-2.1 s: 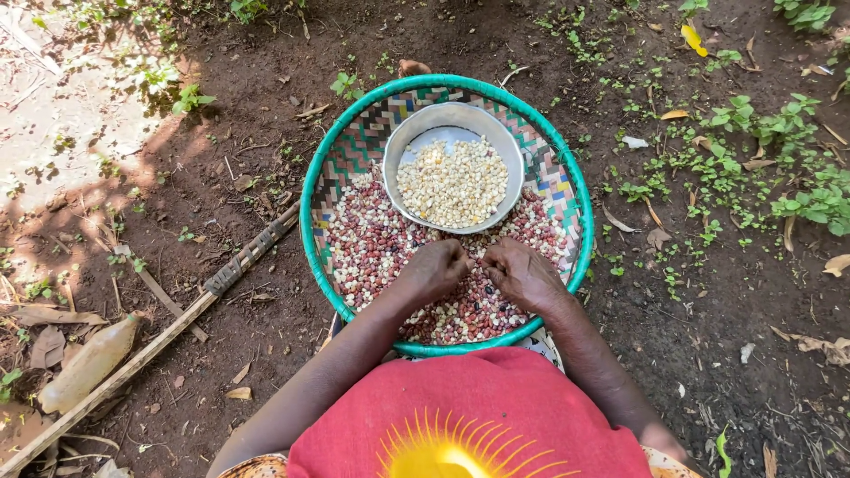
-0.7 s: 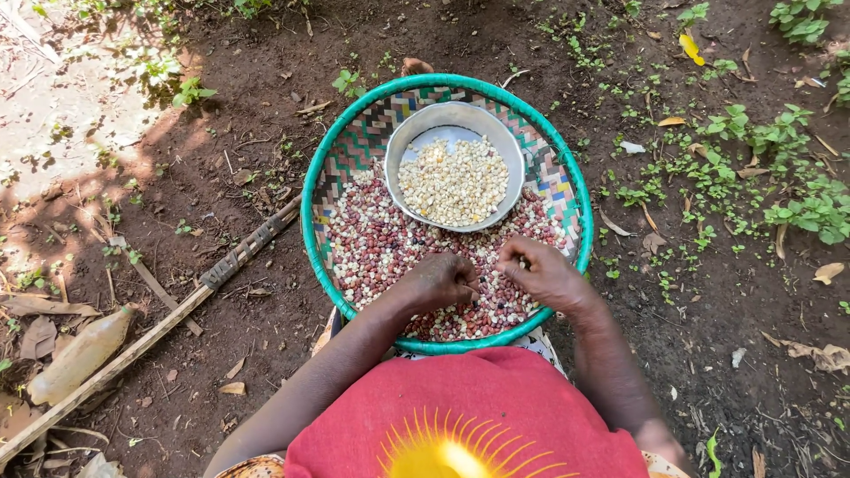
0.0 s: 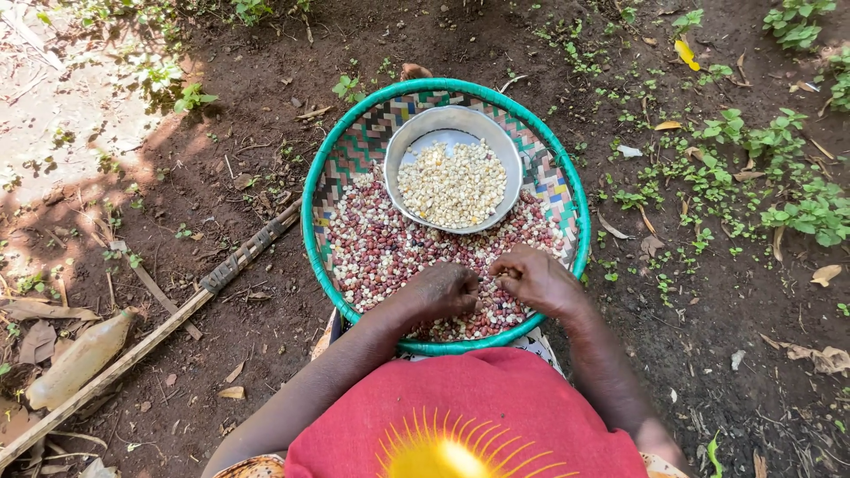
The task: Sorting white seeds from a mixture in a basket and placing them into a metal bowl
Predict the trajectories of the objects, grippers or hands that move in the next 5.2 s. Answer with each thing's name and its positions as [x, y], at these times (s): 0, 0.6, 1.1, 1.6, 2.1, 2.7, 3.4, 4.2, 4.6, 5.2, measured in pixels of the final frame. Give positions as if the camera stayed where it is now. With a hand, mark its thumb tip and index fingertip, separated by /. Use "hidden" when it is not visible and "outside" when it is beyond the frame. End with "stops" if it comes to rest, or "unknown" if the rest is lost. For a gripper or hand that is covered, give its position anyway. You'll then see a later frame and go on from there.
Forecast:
left hand: [476, 305]/[467, 305] [480, 299]/[473, 296] [468, 274]/[467, 279] [473, 284]/[472, 279] [477, 279]/[477, 277] [447, 312]/[443, 304] [442, 265]/[448, 273] [441, 312]/[442, 302] [447, 305]/[437, 304] [435, 284]/[433, 288]
right hand: [498, 280]/[493, 277] [499, 262]/[499, 270] [497, 269]/[491, 269] [486, 279]/[487, 277] [489, 277]/[489, 277] [469, 297]/[462, 295] [482, 277]/[471, 273] [466, 286]/[465, 284] [459, 287]/[455, 289] [445, 308]/[447, 299]

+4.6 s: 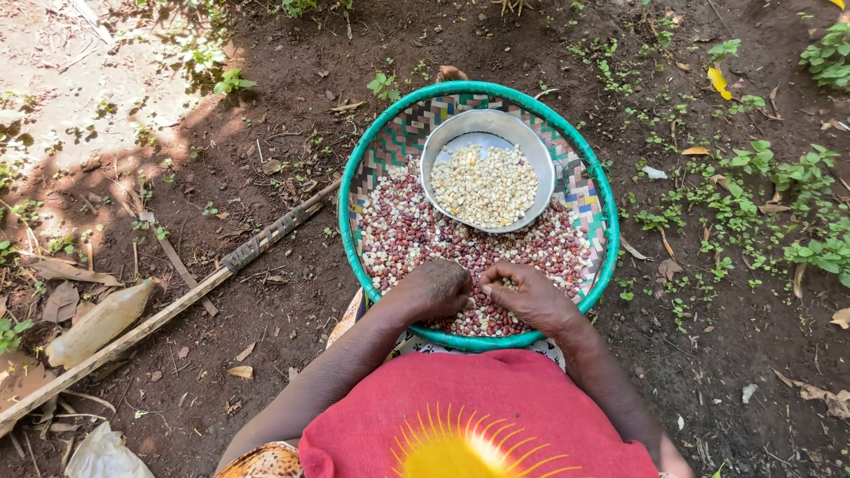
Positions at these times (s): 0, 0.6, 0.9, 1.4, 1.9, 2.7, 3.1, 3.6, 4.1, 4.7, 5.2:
handful of white seeds: hidden hidden hidden hidden [448, 273] [457, 272] [470, 277] [472, 272] [467, 271] [460, 260] [455, 250]
left hand: [468, 302]/[458, 301] [459, 280]/[456, 285] [452, 302]/[454, 298] [467, 284]/[461, 288] [463, 252]/[468, 252] [454, 227]/[474, 254] [455, 219]/[492, 257] [451, 221]/[496, 252] [440, 219]/[490, 247] [449, 221]/[498, 248] [449, 221]/[473, 232]
right hand: [483, 285]/[478, 287] [467, 305]/[469, 297] [464, 302]/[465, 293] [471, 287]/[473, 288] [498, 257]/[489, 255] [528, 236]/[500, 228] [490, 247]/[484, 229] [505, 243]/[495, 222] [466, 274]/[467, 267] [452, 270]/[454, 265] [538, 256]/[532, 252]

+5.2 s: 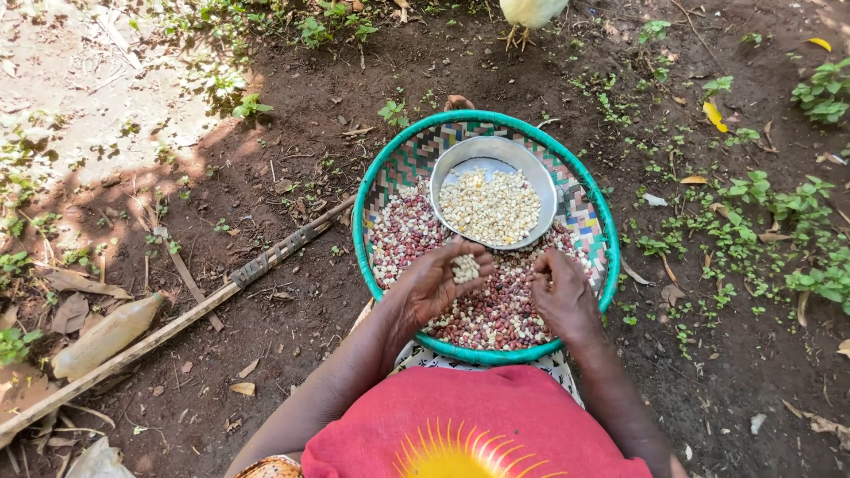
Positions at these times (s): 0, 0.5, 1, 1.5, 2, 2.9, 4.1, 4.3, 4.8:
left hand: [460, 240]/[482, 251] [450, 174]/[454, 171] [437, 211]/[424, 203] [448, 255]/[434, 239] [448, 302]/[444, 299] [487, 286]/[491, 286] [489, 278]/[491, 276] [483, 281]/[485, 276] [478, 263]/[488, 263]
right hand: [545, 276]/[539, 271] [473, 317]/[468, 293] [398, 264]/[402, 228] [470, 298]/[472, 277] [536, 274]/[525, 257] [506, 293]/[504, 288] [495, 282]/[497, 275] [496, 282]/[497, 279] [543, 259]/[538, 257]

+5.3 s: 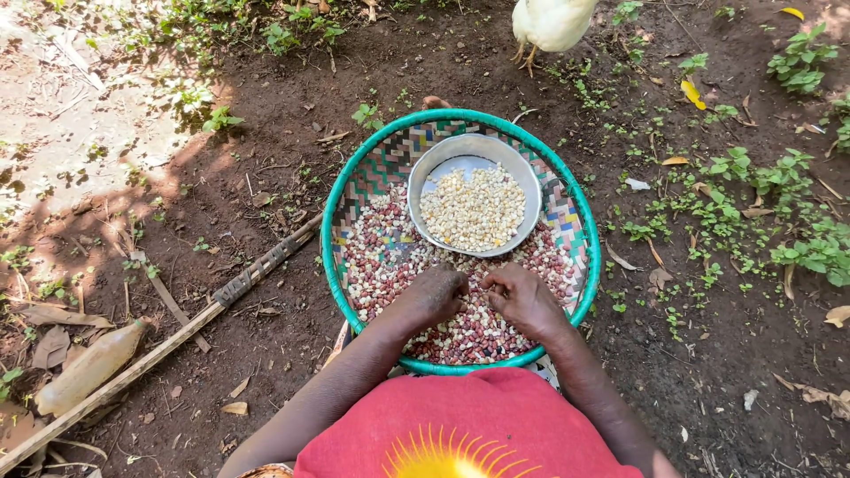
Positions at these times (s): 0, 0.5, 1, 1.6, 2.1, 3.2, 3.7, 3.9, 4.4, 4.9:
left hand: [461, 305]/[462, 297] [463, 303]/[456, 302] [458, 276]/[468, 278] [469, 305]/[471, 301] [464, 300]/[463, 300] [476, 317]/[468, 315] [466, 277]/[468, 281] [460, 286]/[472, 286] [453, 322]/[453, 315] [465, 301]/[460, 308]
right hand: [489, 293]/[483, 288] [496, 271]/[496, 274] [492, 301]/[487, 294] [513, 271]/[510, 268] [485, 290]/[478, 286] [498, 311]/[495, 308] [509, 292]/[510, 287] [500, 288]/[492, 286] [478, 312]/[481, 312] [514, 281]/[499, 268]

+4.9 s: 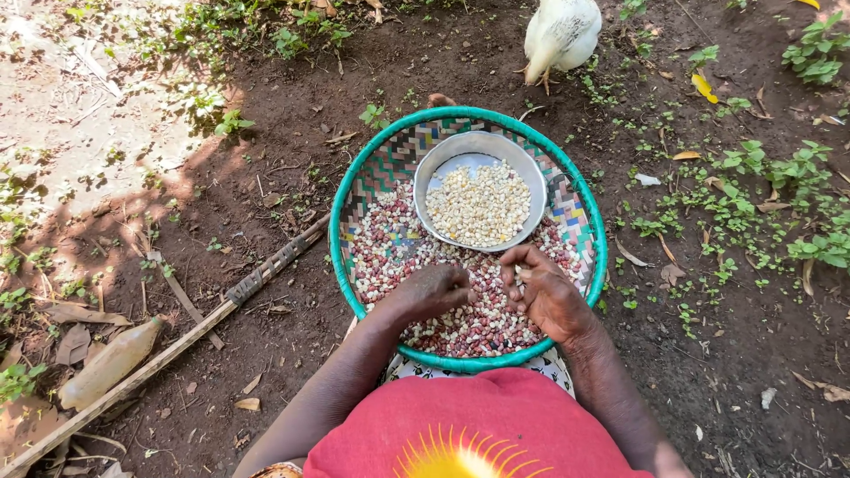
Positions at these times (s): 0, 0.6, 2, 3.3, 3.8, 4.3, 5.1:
left hand: [473, 294]/[468, 302] [458, 320]/[459, 312] [471, 304]/[471, 304] [480, 257]/[487, 284] [447, 239]/[461, 265] [418, 223]/[432, 243] [450, 246]/[460, 252]
right hand: [521, 273]/[506, 261] [473, 313]/[473, 308] [498, 305]/[495, 302] [516, 269]/[513, 264] [503, 271]/[513, 261] [477, 324]/[455, 319] [462, 287]/[459, 277]

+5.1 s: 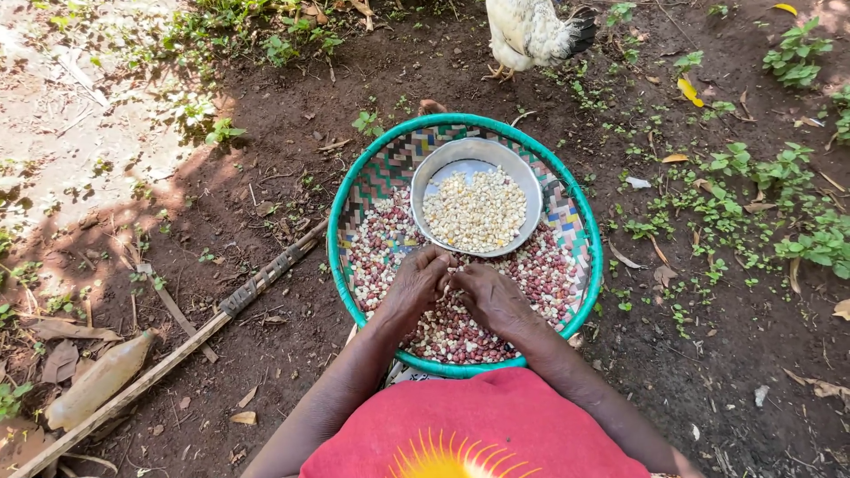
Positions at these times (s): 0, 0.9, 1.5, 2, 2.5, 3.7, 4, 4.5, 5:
left hand: [448, 256]/[458, 262] [442, 291]/[442, 293] [452, 278]/[455, 281] [438, 245]/[448, 273] [453, 256]/[467, 277] [462, 269]/[454, 278] [460, 270]/[445, 286] [471, 234]/[473, 254] [466, 289]/[462, 285]
right hand: [460, 296]/[457, 286] [469, 287]/[456, 283] [471, 277]/[470, 278] [448, 300]/[448, 292] [493, 258]/[482, 251] [519, 283]/[504, 274] [494, 282]/[487, 282] [476, 293]/[476, 289] [483, 279]/[473, 281]

